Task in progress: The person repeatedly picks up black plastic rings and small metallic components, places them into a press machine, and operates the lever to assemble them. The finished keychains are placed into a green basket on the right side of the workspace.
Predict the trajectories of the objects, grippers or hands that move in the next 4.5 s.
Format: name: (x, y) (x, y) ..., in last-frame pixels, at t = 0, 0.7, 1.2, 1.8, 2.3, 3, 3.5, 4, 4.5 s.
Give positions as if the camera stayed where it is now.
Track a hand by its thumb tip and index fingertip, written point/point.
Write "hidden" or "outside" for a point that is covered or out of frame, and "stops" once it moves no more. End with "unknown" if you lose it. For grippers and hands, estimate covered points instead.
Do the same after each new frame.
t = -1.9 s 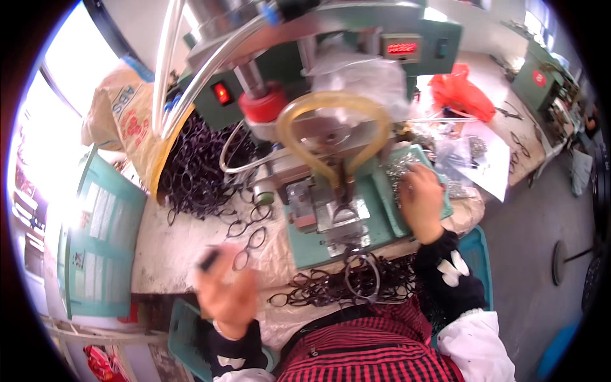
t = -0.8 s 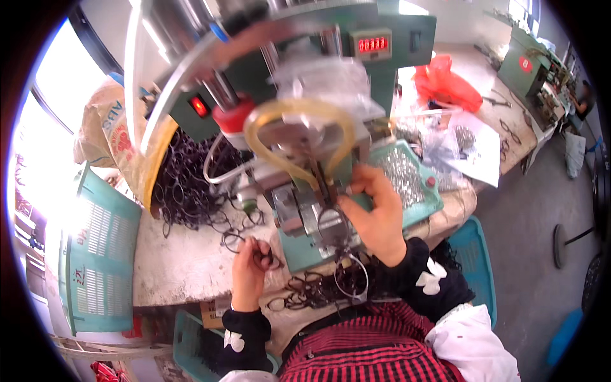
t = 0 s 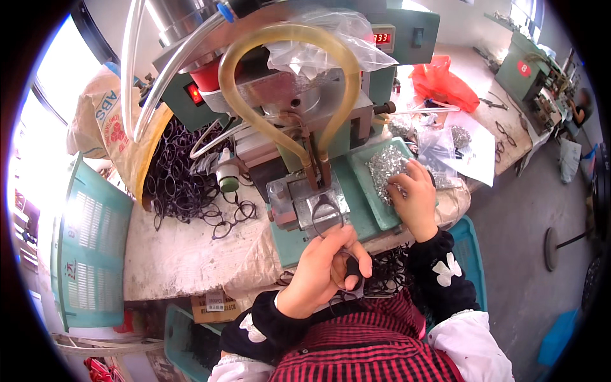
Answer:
dark eyeglass frame: hidden hidden hidden (217, 229) (340, 234) (339, 248) (339, 248) (339, 248) hidden
dark eyeglass frame: hidden hidden hidden hidden hidden (205, 217) (201, 198) (240, 219) (224, 245)
left hand: (345, 223)/(348, 246) outside outside (216, 222)/(216, 225) (365, 270)/(351, 264) (277, 273)/(263, 261) (205, 187)/(196, 177) (235, 210)/(234, 214) (242, 231)/(259, 218)
right hand: (393, 187)/(395, 181) (392, 175)/(390, 171) (406, 192)/(407, 188) (330, 197)/(339, 169) (382, 187)/(384, 174) (403, 184)/(402, 177) (424, 200)/(424, 195) (337, 196)/(343, 172) (331, 213)/(336, 172)

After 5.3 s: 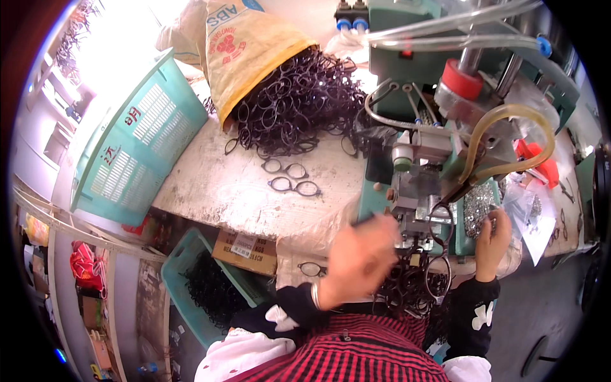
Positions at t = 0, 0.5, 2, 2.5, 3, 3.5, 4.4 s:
dark eyeglass frame: (294, 187) (294, 187) (436, 251) (439, 252) (439, 252) (439, 252) hidden
dark eyeglass frame: (284, 168) (284, 168) (284, 168) (284, 168) (284, 168) (286, 174) (425, 253)
left hand: (388, 254)/(394, 229) (342, 136)/(318, 110) (444, 238)/(443, 256) (412, 261)/(412, 257) (351, 171)/(339, 139) (286, 174)/(285, 172) (424, 257)/(450, 253)
right hand: (490, 222)/(492, 217) (490, 218)/(491, 214) (479, 209)/(482, 207) (498, 223)/(501, 217) (489, 218)/(490, 212) (460, 216)/(466, 205) (467, 213)/(474, 203)

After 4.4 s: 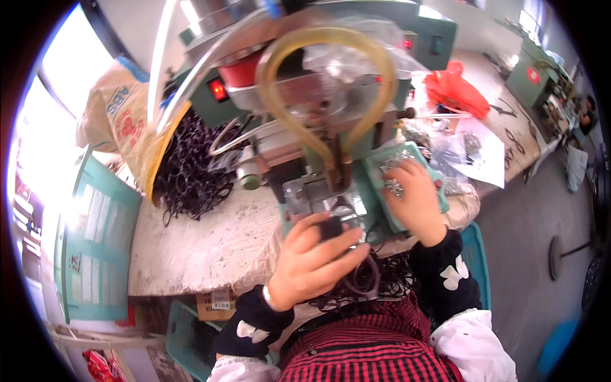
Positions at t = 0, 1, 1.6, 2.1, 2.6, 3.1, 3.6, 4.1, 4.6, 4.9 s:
dark eyeglass frame: (353, 250) (377, 236) (377, 236) hidden hidden hidden hidden hidden hidden hidden
dark eyeglass frame: hidden hidden (201, 201) (239, 156) (355, 248) (356, 243) (353, 249) (353, 249) (353, 249) hidden
dark eyeglass frame: hidden hidden hidden hidden (225, 235) (225, 235) (221, 234) (209, 223) (222, 228) (228, 260)
dark eyeglass frame: hidden hidden hidden hidden (232, 232) (232, 232) (232, 232) (210, 224) (217, 211) (235, 263)
left hand: (345, 257)/(365, 246) (199, 174)/(188, 176) (207, 213)/(194, 199) (271, 187)/(261, 169) (354, 263)/(369, 248) (357, 258)/(366, 244) (225, 223)/(223, 216) (210, 216)/(210, 211) (222, 209)/(219, 198) (211, 238)/(244, 234)
right hand: (389, 192)/(391, 178) (408, 172)/(407, 166) (373, 184)/(378, 164) (353, 192)/(362, 157) (409, 184)/(412, 180) (436, 164)/(432, 161) (419, 167)/(420, 161) (430, 197)/(430, 190) (352, 193)/(363, 168) (346, 201)/(357, 169)

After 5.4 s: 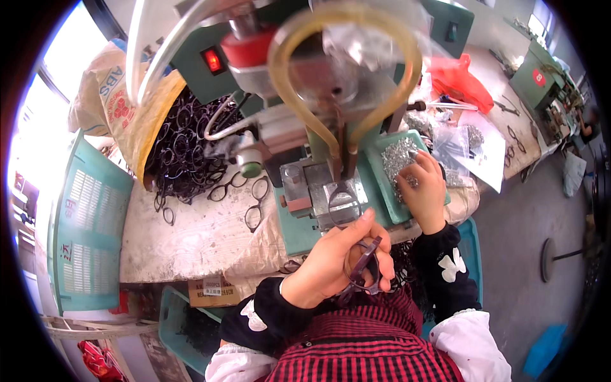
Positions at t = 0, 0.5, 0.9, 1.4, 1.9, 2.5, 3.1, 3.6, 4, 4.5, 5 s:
dark eyeglass frame: (363, 267) (372, 267) (280, 269) (240, 214) (187, 193) (191, 200) (195, 189) (227, 248) (200, 197) (347, 275) (355, 238)
left hand: (363, 207)/(385, 244) (365, 288)/(354, 273) (293, 259)/(297, 266) (233, 199)/(255, 209) (180, 155)/(220, 161) (186, 171)/(222, 172) (196, 148)/(226, 157) (227, 227)/(247, 234) (194, 161)/(226, 174) (350, 237)/(355, 267) (369, 226)/(370, 248)
right hand: (403, 177)/(407, 173) (437, 169)/(434, 164) (415, 170)/(415, 163) (364, 176)/(362, 165) (348, 188)/(363, 150) (366, 174)/(370, 159) (409, 173)/(413, 168) (381, 172)/(380, 165) (343, 189)/(361, 154) (367, 193)/(364, 154) (412, 170)/(412, 164)

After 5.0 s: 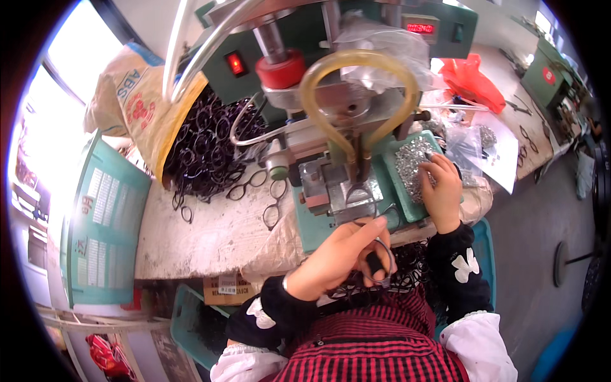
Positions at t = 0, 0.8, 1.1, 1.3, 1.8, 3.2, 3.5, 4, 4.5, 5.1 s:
dark eyeglass frame: (274, 202) (274, 202) (258, 191) (259, 200) (271, 205) (370, 236) (370, 236) hidden hidden hidden
dark eyeglass frame: hidden hidden hidden hidden hidden hidden hidden (232, 158) (318, 251) (368, 234)
left hand: (384, 222)/(384, 244) (257, 185)/(249, 193) (259, 187)/(258, 191) (255, 191)/(257, 187) (274, 203)/(276, 188) (311, 148)/(298, 132) (295, 146)/(264, 120) (239, 175)/(238, 167) (326, 254)/(331, 255) (361, 248)/(385, 236)
right hand: (425, 170)/(425, 165) (415, 172)/(416, 165) (421, 191)/(420, 183) (373, 179)/(380, 152) (364, 194)/(374, 152) (428, 177)/(428, 172) (406, 180)/(406, 171) (360, 181)/(371, 151) (434, 199)/(440, 190) (407, 179)/(404, 174)

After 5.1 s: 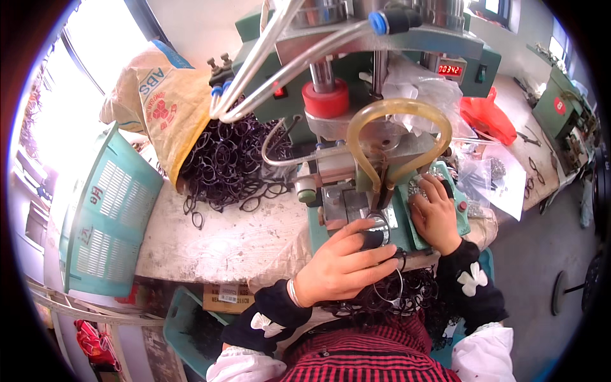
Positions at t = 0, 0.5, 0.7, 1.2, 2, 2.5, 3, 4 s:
dark eyeglass frame: (383, 260) (382, 261) (385, 260) (493, 138) (467, 149) stops
dark eyeglass frame: (263, 197) (263, 197) (263, 197) (263, 191) (377, 256) (380, 259) (382, 257) hidden
dark eyeglass frame: hidden hidden hidden hidden (277, 213) (277, 213) (273, 210) (238, 218)
left hand: (371, 271)/(396, 261) (370, 270)/(391, 263) (373, 271)/(392, 264) (262, 194)/(263, 185) (388, 243)/(390, 258) (385, 247)/(393, 268) (261, 213)/(259, 207) (240, 216)/(251, 206)
right hand: (417, 207)/(415, 202) (434, 223)/(437, 220) (439, 212)/(440, 207) (480, 172)/(480, 170) (431, 192)/(430, 189) (421, 191)/(420, 186) (427, 195)/(427, 189) (375, 210)/(384, 177)

